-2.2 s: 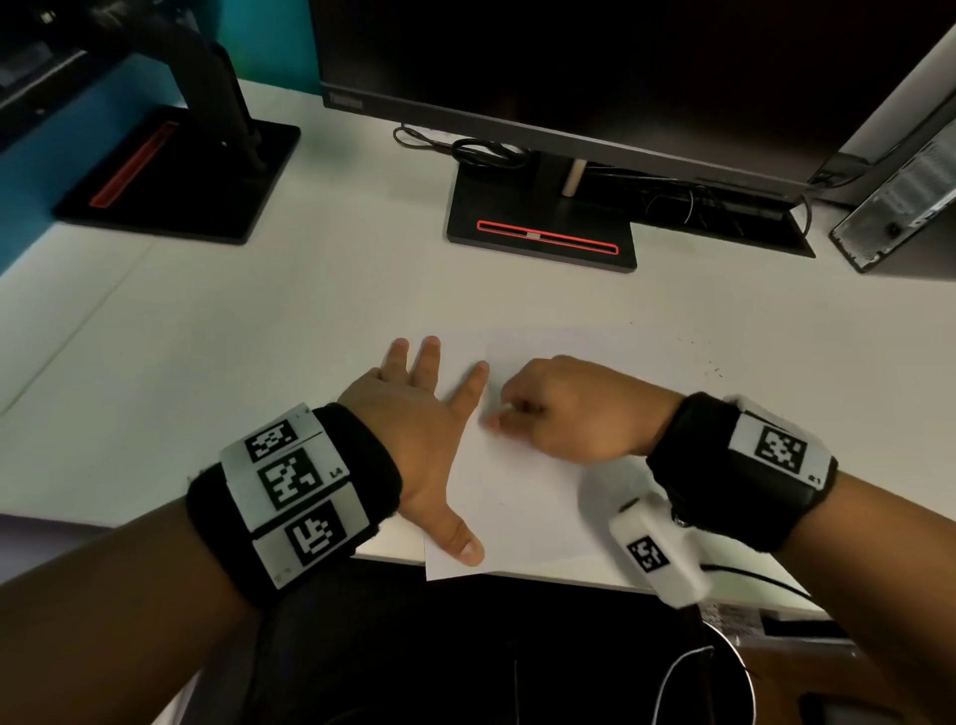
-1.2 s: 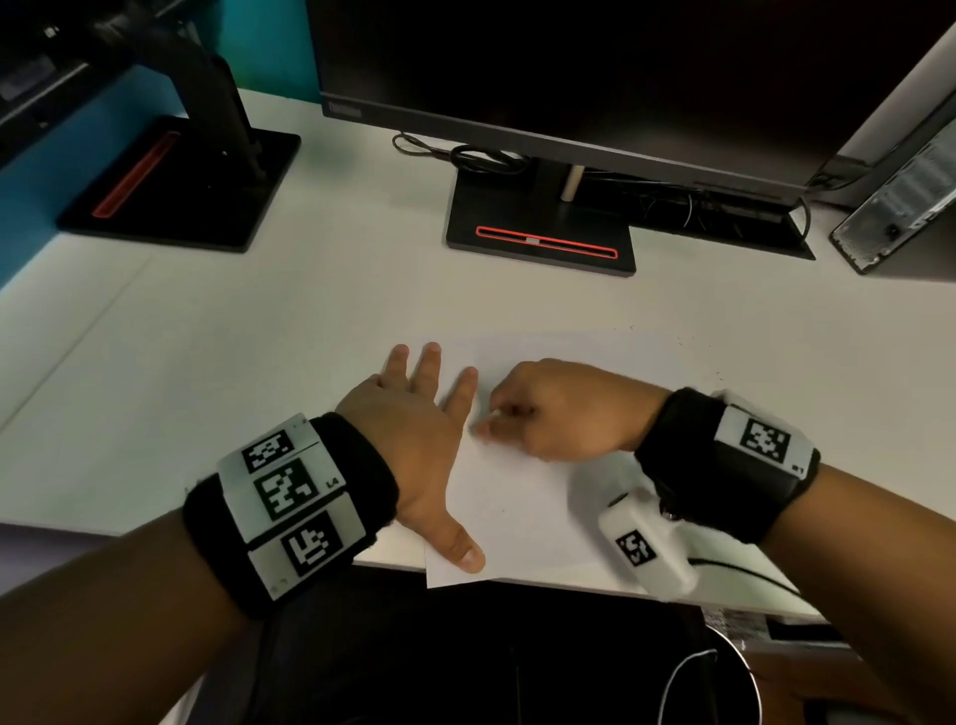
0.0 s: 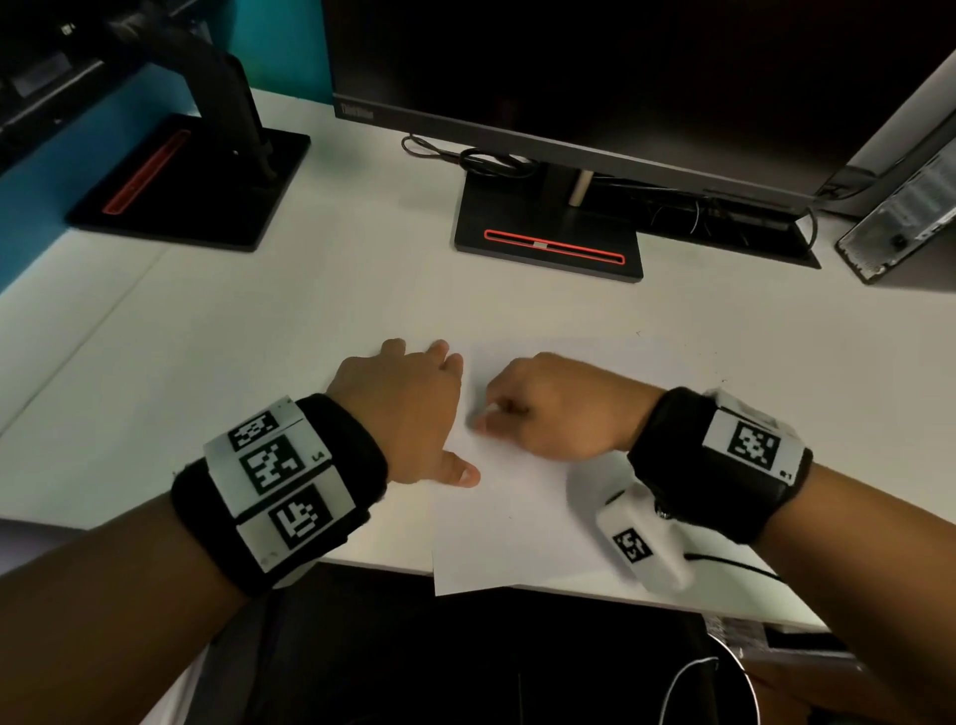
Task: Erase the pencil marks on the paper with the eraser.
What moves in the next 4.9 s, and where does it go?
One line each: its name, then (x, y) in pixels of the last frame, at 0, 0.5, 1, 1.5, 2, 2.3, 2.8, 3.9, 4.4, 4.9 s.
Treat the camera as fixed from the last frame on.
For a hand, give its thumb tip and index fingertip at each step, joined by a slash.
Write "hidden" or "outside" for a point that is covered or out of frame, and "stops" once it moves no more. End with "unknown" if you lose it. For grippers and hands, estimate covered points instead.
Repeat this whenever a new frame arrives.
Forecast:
right hand: (476, 415)/(525, 433) (482, 374)/(535, 398) (464, 389)/(510, 410) (505, 352)/(553, 376) (488, 371)/(538, 393) (486, 370)/(536, 393) (496, 356)/(546, 380) (521, 377)/(572, 399) (536, 393)/(588, 411) (562, 381)/(612, 406)

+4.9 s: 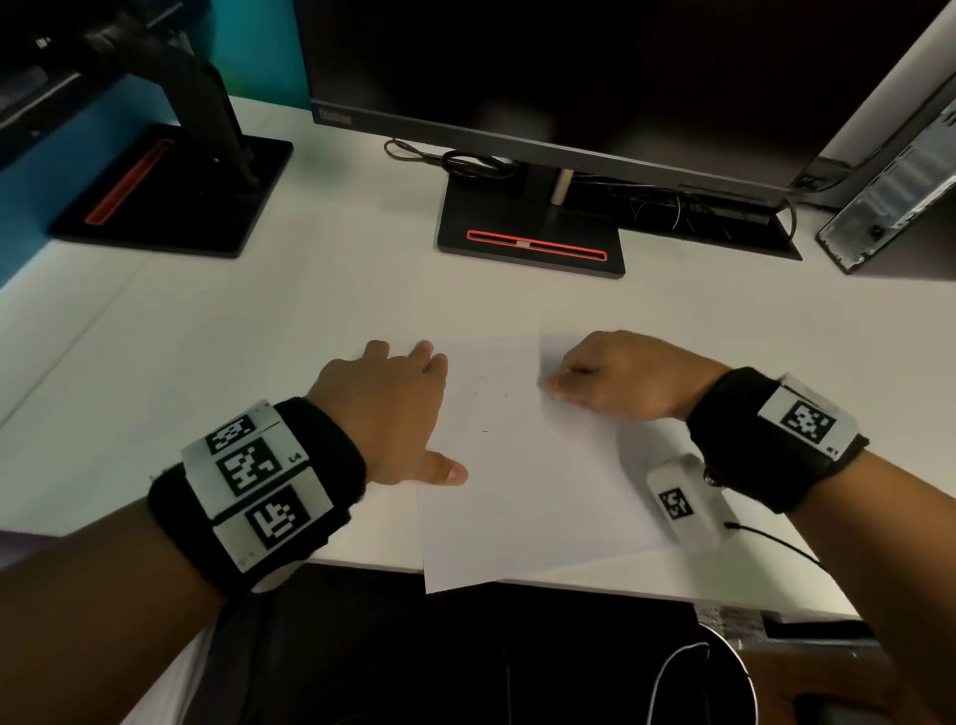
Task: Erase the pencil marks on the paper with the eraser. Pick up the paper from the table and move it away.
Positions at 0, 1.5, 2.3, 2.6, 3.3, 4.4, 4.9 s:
white sheet of paper: (544, 459) (538, 462) (596, 333) (629, 281) (685, 260) (273, 319) (266, 287)
small white eraser: hidden hidden (793, 294) (855, 258) outside (282, 324) (278, 328)
left hand: (462, 476)/(438, 356) (463, 439)/(447, 338) (541, 245)/(539, 225) (573, 182)/(575, 148) (639, 144)/(631, 95) (130, 313)/(104, 294) (351, 348)/(326, 292)
right hand: (544, 377)/(594, 400) (589, 388)/(626, 421) (800, 289)/(768, 316) (867, 258)/(835, 260) outside/(947, 239) (273, 314)/(294, 311) (380, 301)/(399, 321)

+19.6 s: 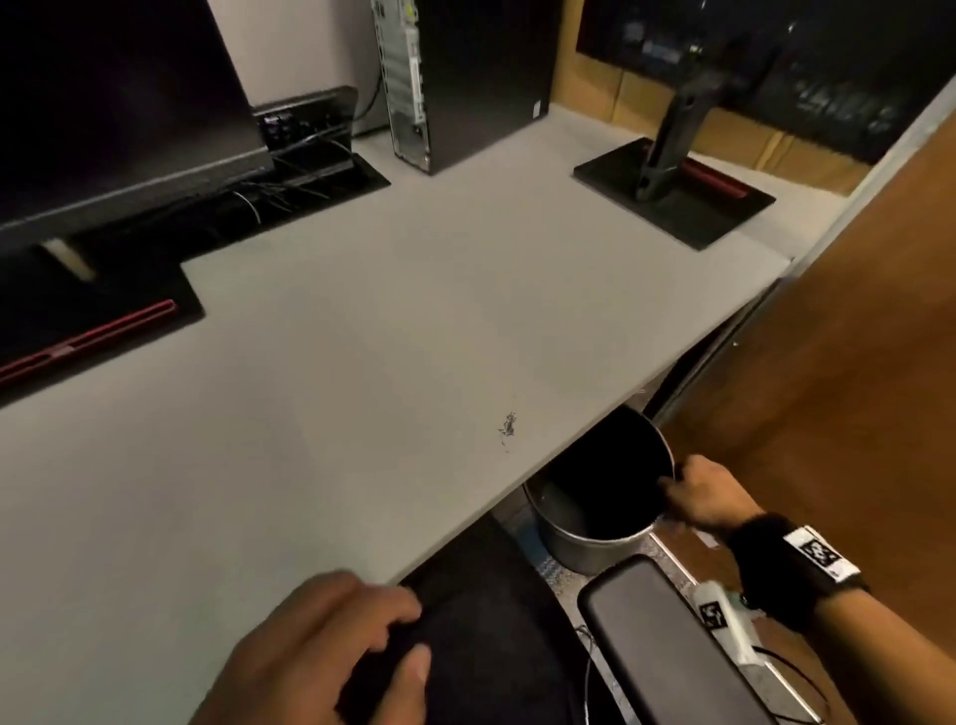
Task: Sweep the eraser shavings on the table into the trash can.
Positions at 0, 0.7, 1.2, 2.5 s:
round metal trash can: hidden (629, 442) (628, 458) (611, 459)

